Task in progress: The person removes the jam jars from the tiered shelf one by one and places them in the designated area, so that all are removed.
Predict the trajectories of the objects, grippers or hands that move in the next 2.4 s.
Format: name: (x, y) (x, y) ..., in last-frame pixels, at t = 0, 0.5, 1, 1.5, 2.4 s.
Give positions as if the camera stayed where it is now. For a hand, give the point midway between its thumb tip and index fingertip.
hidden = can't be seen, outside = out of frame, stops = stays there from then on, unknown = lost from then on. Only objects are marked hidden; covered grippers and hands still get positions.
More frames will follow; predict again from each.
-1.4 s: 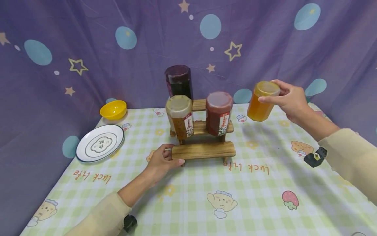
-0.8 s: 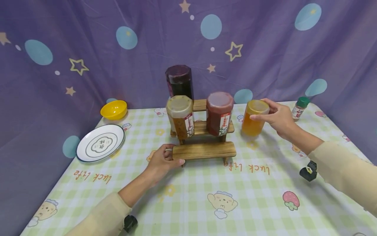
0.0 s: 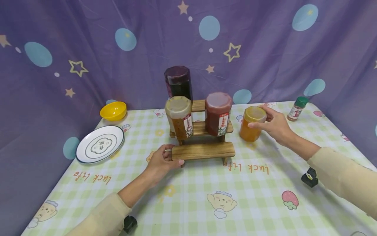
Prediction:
right hand: (248, 115) (247, 108) (238, 83) (213, 73) (178, 74)

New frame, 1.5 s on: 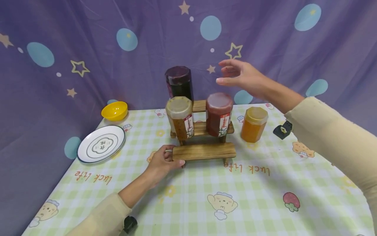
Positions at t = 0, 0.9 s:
right hand: (214, 73) (178, 75)

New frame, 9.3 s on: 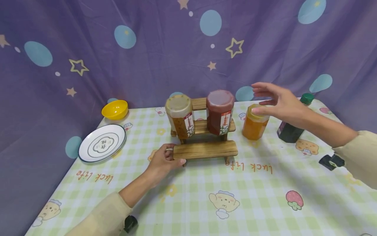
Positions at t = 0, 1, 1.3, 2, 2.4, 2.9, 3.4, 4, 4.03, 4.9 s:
red jam jar: (220, 113) (220, 113) (220, 113) (221, 114) (232, 111) (247, 110) (260, 114) (271, 128) (271, 128) (269, 141)
right hand: (247, 98) (212, 102) (212, 103) (213, 105) (224, 100) (241, 100) (255, 103) (266, 118) (266, 118) (264, 133)

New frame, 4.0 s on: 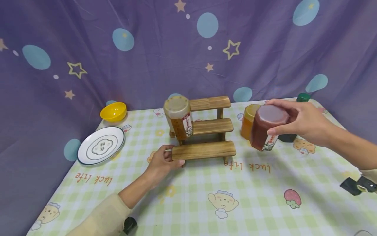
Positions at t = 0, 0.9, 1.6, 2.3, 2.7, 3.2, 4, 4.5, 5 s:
red jam jar: (268, 127) (266, 141) (263, 144) stops
right hand: (263, 118) (261, 133) (259, 137) (262, 134) (256, 119) (237, 115) (208, 109) (191, 106) (174, 105)

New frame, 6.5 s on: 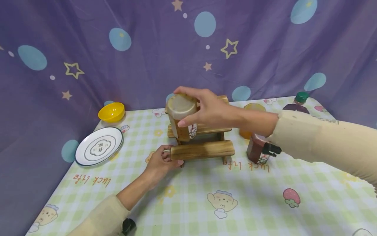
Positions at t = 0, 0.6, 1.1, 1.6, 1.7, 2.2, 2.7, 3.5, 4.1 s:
amber seeded jam jar: (183, 117) (209, 100) (253, 92) (288, 95) (293, 96) (312, 106) (319, 125) (304, 142) (302, 143)
right hand: (171, 109) (199, 90) (247, 80) (288, 82) (292, 84) (311, 93) (319, 110) (302, 129) (299, 132)

